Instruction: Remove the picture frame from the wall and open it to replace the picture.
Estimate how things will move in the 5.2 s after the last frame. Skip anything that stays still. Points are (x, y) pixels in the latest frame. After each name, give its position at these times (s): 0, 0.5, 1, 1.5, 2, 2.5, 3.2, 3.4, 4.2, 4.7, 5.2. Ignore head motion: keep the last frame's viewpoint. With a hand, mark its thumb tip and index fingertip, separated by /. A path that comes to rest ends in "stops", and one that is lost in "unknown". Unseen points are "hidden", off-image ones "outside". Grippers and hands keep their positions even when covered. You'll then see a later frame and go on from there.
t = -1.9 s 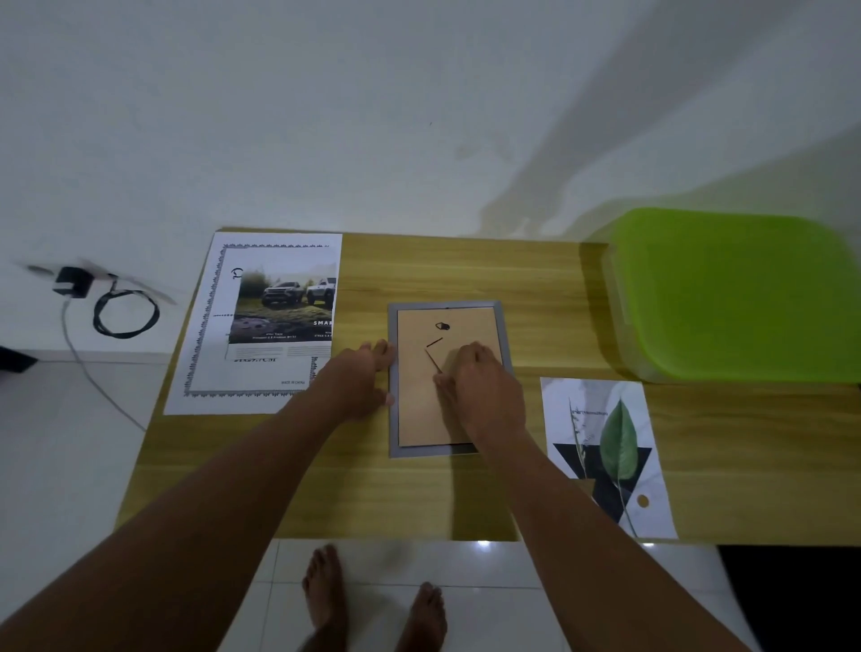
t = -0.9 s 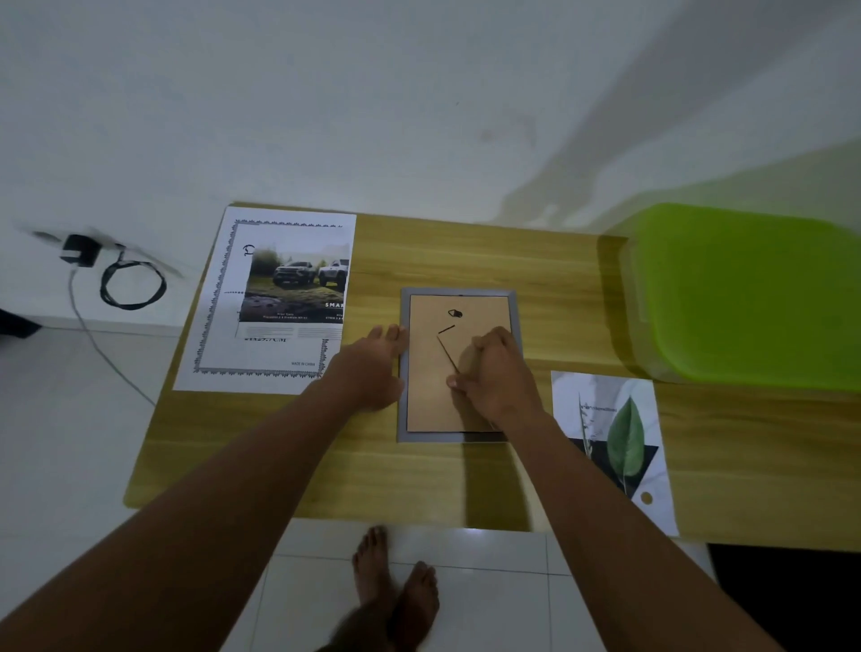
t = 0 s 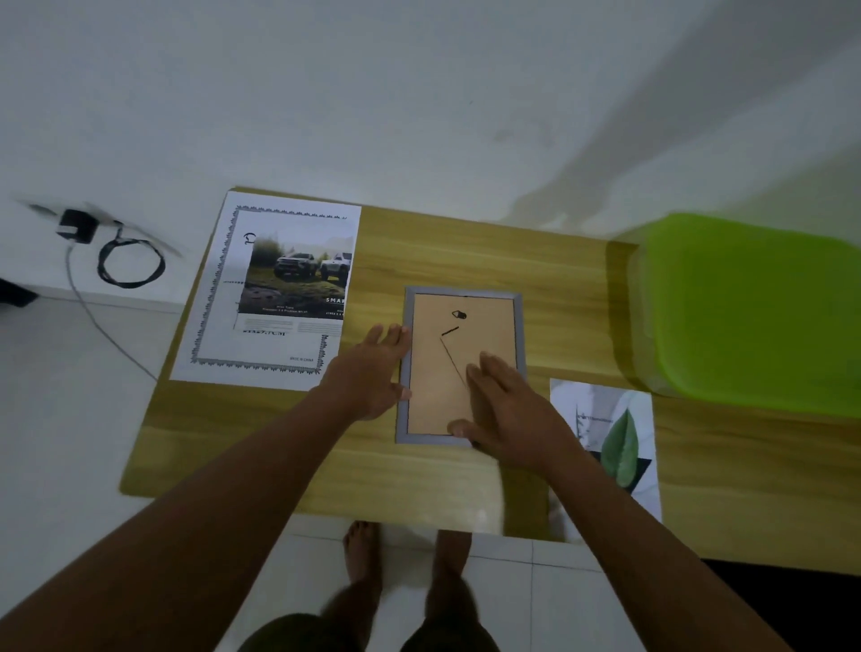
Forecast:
left hand: (409, 388)/(405, 321) (408, 391)/(406, 322) (406, 390)/(406, 324) (406, 391)/(408, 324) (407, 391)/(409, 323) (406, 392)/(408, 322) (408, 391)/(409, 321) (409, 390)/(409, 320) (411, 388)/(409, 319) (409, 391)/(412, 321) (413, 391)/(415, 366)
right hand: (453, 418)/(471, 358) (454, 422)/(471, 359) (452, 422)/(476, 361) (467, 422)/(522, 379) (459, 415)/(520, 367) (459, 413)/(521, 367) (462, 331)/(476, 287) (460, 332)/(470, 291) (458, 335)/(472, 302) (466, 345)/(486, 291) (500, 386)/(514, 372)

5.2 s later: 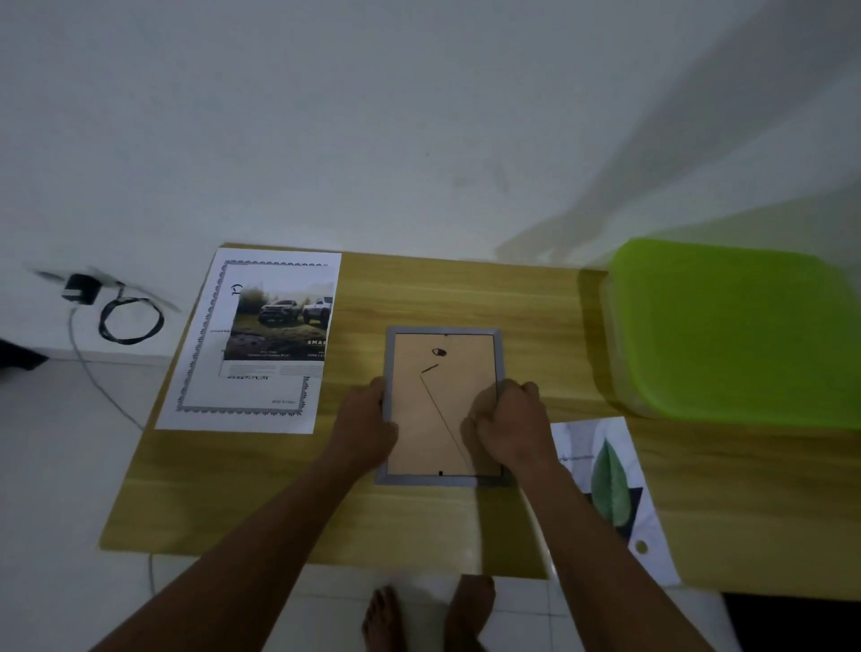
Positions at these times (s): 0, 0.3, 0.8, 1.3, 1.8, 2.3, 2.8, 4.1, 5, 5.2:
small light gray picture frame: (444, 403) (445, 390) (463, 331) (565, 293) (688, 255) hidden hidden hidden hidden hidden
left hand: (392, 427)/(394, 402) (394, 416)/(394, 374) (411, 379)/(393, 281) (521, 402)/(566, 263) (550, 249)/(502, 43) unknown
right hand: (479, 417)/(493, 403) (483, 391)/(508, 353) (507, 341)/(535, 308) (568, 214)/(601, 159) outside unknown

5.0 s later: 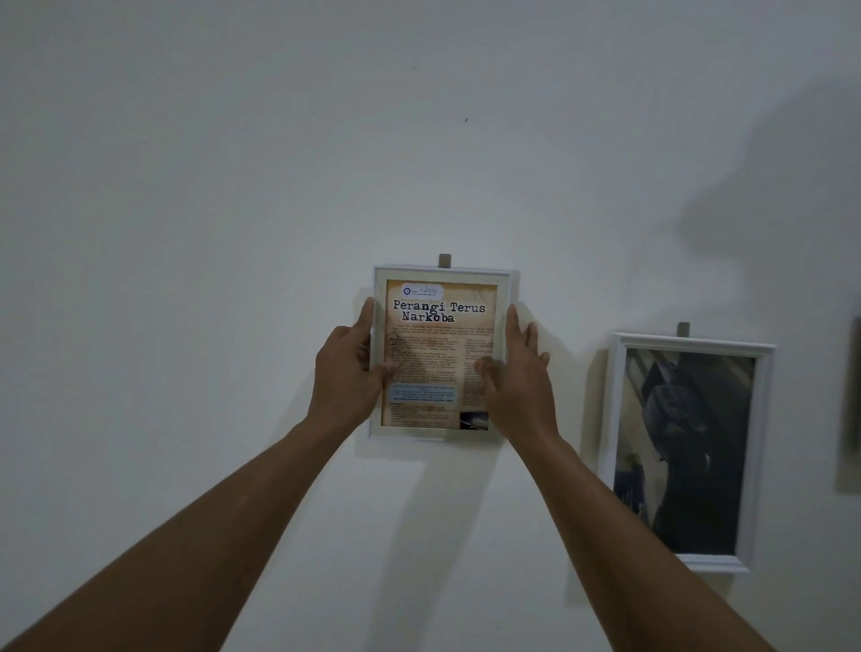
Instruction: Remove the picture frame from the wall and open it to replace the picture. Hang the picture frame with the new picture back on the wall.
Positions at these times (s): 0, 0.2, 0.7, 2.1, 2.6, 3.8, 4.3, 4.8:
large white picture frame: (683, 452) (683, 452) (683, 452) (683, 452) (683, 452) (712, 517) outside outside
Hilux car picture: (683, 452) (683, 452) (683, 452) (683, 452) (683, 452) (712, 517) outside outside
left hand: (395, 363)/(366, 295) (393, 362)/(367, 295) (394, 362)/(371, 295) (392, 346)/(363, 295) (607, 424)/(590, 393) (648, 522)/(622, 470) outside outside
right hand: (486, 358)/(519, 307) (485, 357)/(520, 307) (486, 356)/(522, 308) (495, 359)/(526, 314) (688, 415)/(696, 381) (829, 534)/(842, 462) outside outside

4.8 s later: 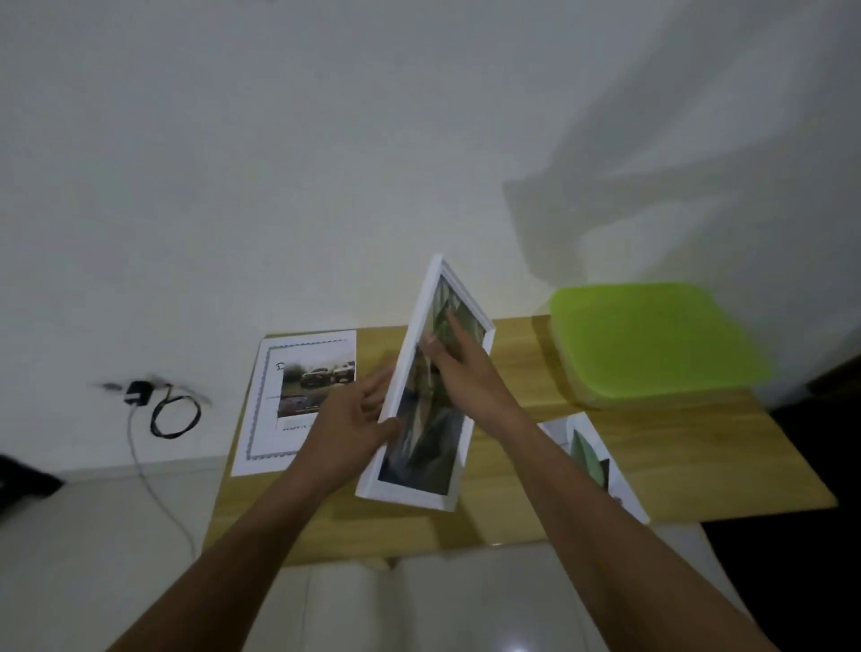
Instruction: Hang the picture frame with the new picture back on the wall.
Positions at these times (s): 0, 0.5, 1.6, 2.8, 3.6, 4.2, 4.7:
large white picture frame: (430, 386) (444, 396) (450, 435) (456, 434) (455, 435) (455, 434) (445, 428)
large brown backing board with barcode sticker: hidden (444, 395) (450, 433) (455, 432) (454, 431) (453, 427) (445, 426)
left hand: (403, 425)/(402, 359) (413, 396)/(389, 357) (399, 419)/(389, 394) (396, 415)/(394, 377) (396, 417)/(395, 375) (418, 418)/(398, 367) (404, 411)/(397, 362)
right hand: (424, 331)/(447, 305) (499, 353)/(501, 312) (470, 417)/(486, 393) (448, 366)/(449, 369) (453, 361)/(456, 348) (458, 362)/(454, 360) (452, 371)/(448, 349)

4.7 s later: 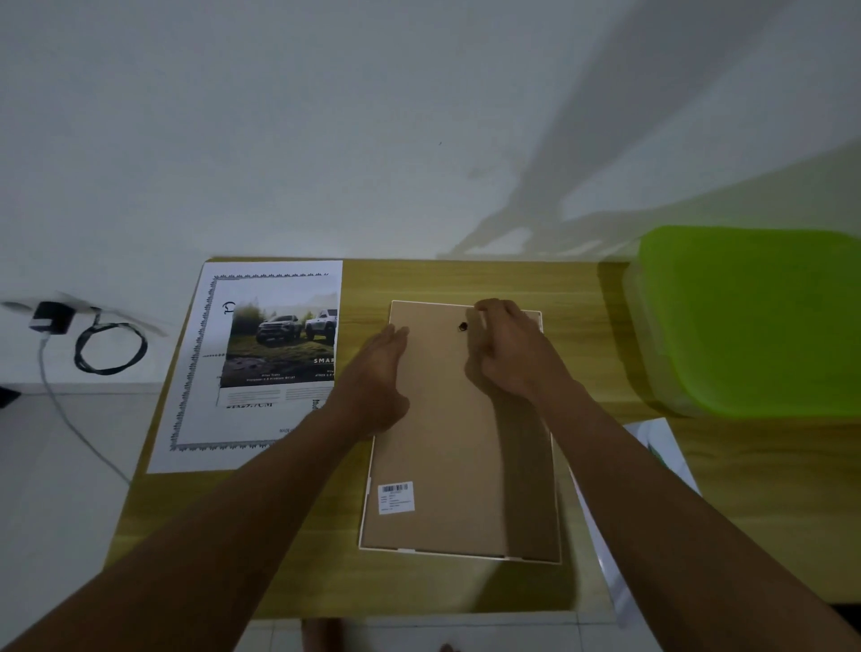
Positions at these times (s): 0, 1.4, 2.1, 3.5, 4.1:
large brown backing board with barcode sticker: (463, 426) (463, 426) (466, 419) (466, 412) (469, 396)
left hand: (405, 397)/(400, 322) (425, 415)/(392, 340) (429, 412)/(385, 331) (430, 407)/(397, 342) (433, 391)/(401, 315)
right hand: (482, 344)/(478, 309) (496, 340)/(538, 311) (514, 366)/(537, 306) (519, 360)/(544, 315) (530, 391)/(557, 316)

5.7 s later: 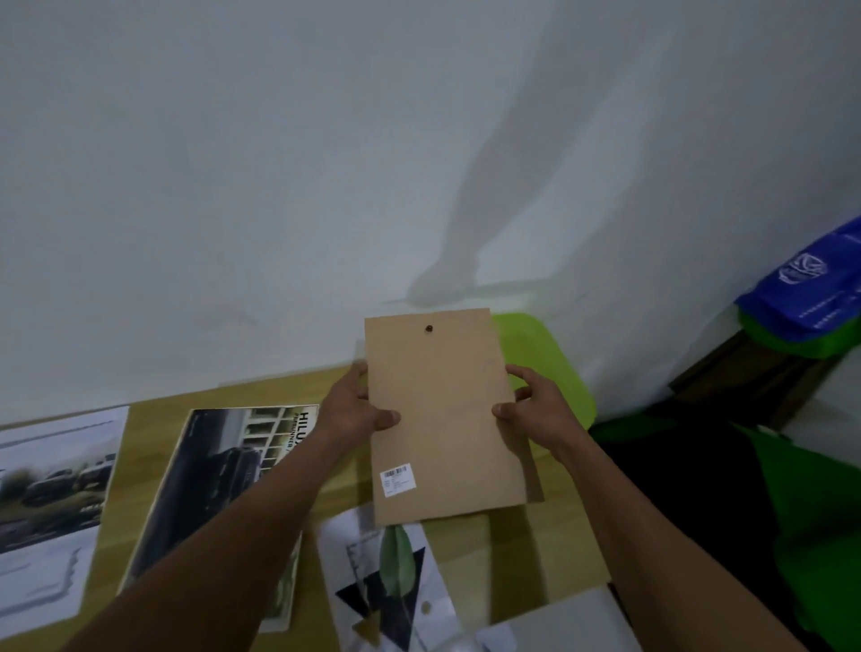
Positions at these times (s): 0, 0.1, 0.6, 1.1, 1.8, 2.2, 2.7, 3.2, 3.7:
large white picture frame: (222, 504) (222, 504) (222, 504) (222, 504) (222, 504) (225, 512) (220, 523) (215, 526) (210, 527)
large brown backing board with barcode sticker: (443, 411) (455, 407) (459, 400) stops
Hilux car picture: (222, 495) (222, 495) (222, 495) (222, 495) (222, 495) (229, 510) (225, 520) (220, 517) (223, 512)
left hand: (398, 422)/(373, 370) (415, 421)/(383, 367) (431, 412)/(403, 385) (424, 406)/(388, 373) (195, 536)/(192, 505) (165, 565)/(163, 534) (169, 601)/(148, 554) (173, 599)/(147, 545) (154, 561)/(130, 544)
right hand: (494, 411)/(504, 369) (506, 405)/(514, 365) (510, 394)/(519, 382) (502, 397)/(511, 395) (268, 495)/(290, 451) (255, 580)/(274, 523) (241, 560)/(290, 508) (254, 546)/(271, 506) (260, 513)/(270, 461)

